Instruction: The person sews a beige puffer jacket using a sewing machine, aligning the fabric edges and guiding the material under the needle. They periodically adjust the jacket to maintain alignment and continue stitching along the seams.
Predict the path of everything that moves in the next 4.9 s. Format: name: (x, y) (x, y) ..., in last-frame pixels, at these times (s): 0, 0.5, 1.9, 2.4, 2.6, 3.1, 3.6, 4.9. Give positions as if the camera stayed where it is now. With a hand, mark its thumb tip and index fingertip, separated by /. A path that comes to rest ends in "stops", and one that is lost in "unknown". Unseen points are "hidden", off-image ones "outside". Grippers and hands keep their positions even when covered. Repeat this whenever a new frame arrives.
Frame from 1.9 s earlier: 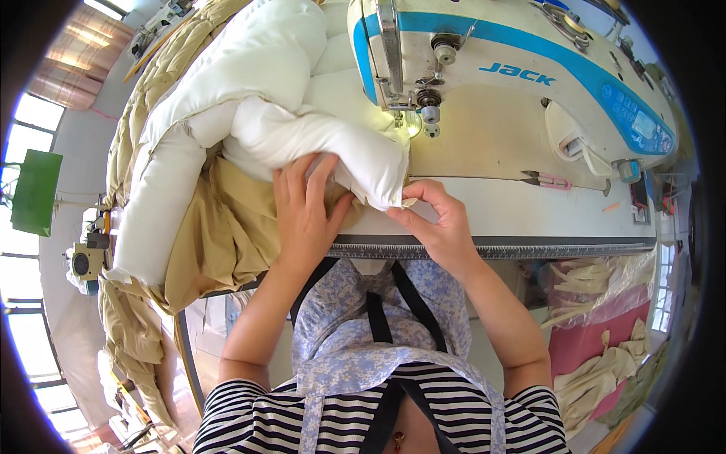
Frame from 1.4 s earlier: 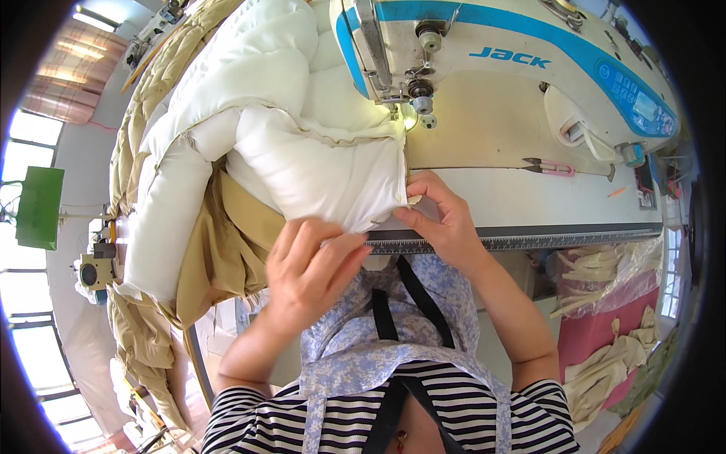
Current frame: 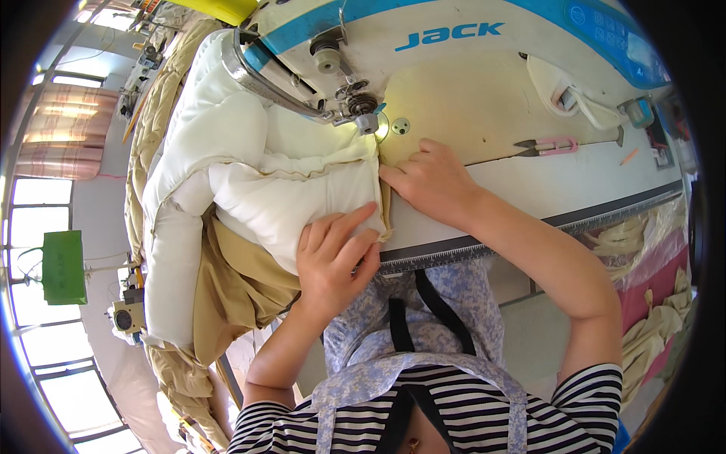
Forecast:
inside-out puffer jacket with white padding: (238, 187) (238, 193) (229, 182) (230, 176) (226, 171) (229, 172) (222, 160) (226, 147)
left hand: (369, 243)/(370, 234) (393, 246)/(396, 235) (380, 225)/(386, 210) (380, 222)/(383, 212) (375, 204)/(376, 195) (371, 196)/(371, 183) (368, 171)/(368, 164) (357, 148)/(363, 128)
right hand: (399, 182)/(389, 174) (418, 196)/(399, 177) (354, 300)/(340, 290) (402, 165)/(388, 155) (402, 165)/(386, 154) (399, 188)/(399, 183) (399, 165)/(396, 158) (416, 152)/(389, 135)

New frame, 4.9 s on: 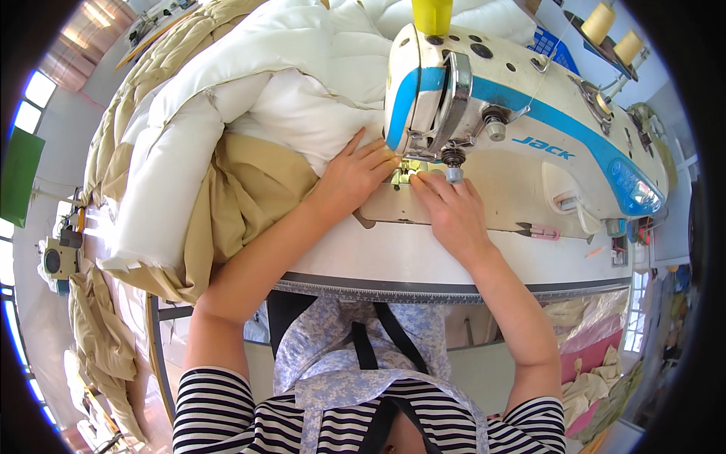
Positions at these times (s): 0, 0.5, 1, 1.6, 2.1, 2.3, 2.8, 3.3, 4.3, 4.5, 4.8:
inside-out puffer jacket with white padding: (261, 119) (233, 124) (197, 153) outside outside outside stops
beige quilted puffer jacket body: (153, 74) (153, 74) (153, 74) (153, 74) (153, 74) (153, 74) (152, 80) (134, 114) (186, 254) (236, 259) (287, 324)
left hand: (381, 177)/(394, 161) (364, 172)/(375, 156) (223, 236)/(205, 200) unknown
right hand: (433, 200)/(418, 177) (433, 213)/(421, 199) (222, 229)/(234, 186) (298, 208)/(266, 182) (308, 220)/(284, 216) (315, 214)/(289, 213) (328, 206)/(303, 205) unknown

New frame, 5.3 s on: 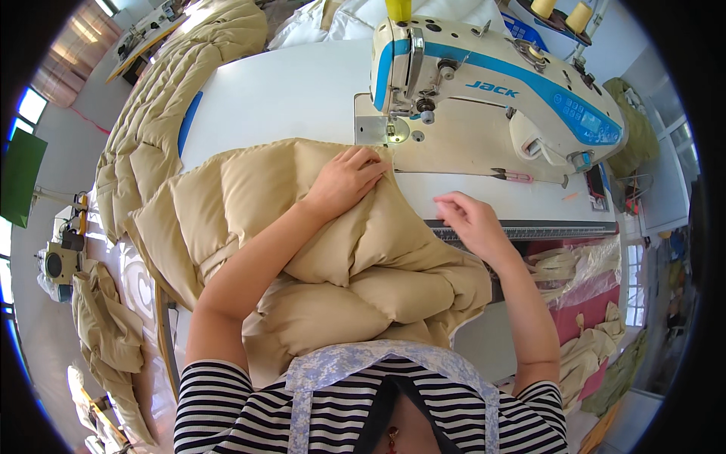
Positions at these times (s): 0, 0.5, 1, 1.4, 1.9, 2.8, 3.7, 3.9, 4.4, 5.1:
beige quilted puffer jacket body: (323, 255) (325, 235) (325, 234) (300, 215) (277, 227) (265, 233) (250, 230) (252, 226) (255, 225) (260, 228)
left hand: (376, 178)/(385, 164) (380, 156)/(391, 146) (303, 164)/(313, 145) (201, 97)/(196, 89) (255, 136)/(265, 124) (258, 200)/(263, 153) (244, 173)/(252, 154) (246, 179)/(255, 159) (239, 180)/(244, 159) (241, 182)/(255, 167)
right hand: (439, 210)/(437, 210) (395, 187)/(421, 196) (393, 168)/(399, 168) (401, 201)/(392, 169) (401, 193)/(398, 169) (331, 203)/(330, 198) (307, 224)/(277, 195) (306, 203)/(284, 167) (316, 183)/(308, 167) (357, 198)/(355, 193)

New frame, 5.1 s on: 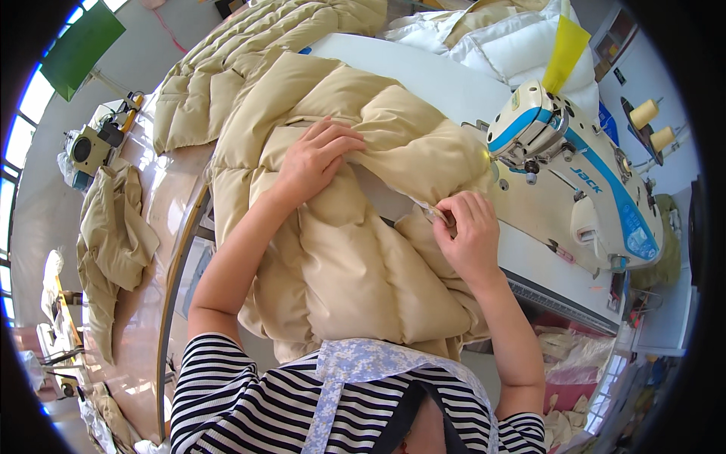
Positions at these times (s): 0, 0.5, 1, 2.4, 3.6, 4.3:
beige quilted puffer jacket body: (346, 207) (388, 213) (399, 221) (318, 216) (316, 265) (316, 265)
beige padded hood with white lining: (117, 233) (117, 233) (117, 233) (104, 234) (315, 109) (257, 59)
left hand: (337, 154)/(359, 146) (467, 197)/(477, 186) (459, 195)/(470, 187) (129, 234)/(102, 242) (265, 169)/(263, 117) (169, 2)/outside
right hand: (441, 217)/(444, 213) (444, 248)/(441, 225) (472, 242)/(466, 230) (497, 221)/(486, 209) (395, 183)/(375, 137) (366, 113)/(369, 67)

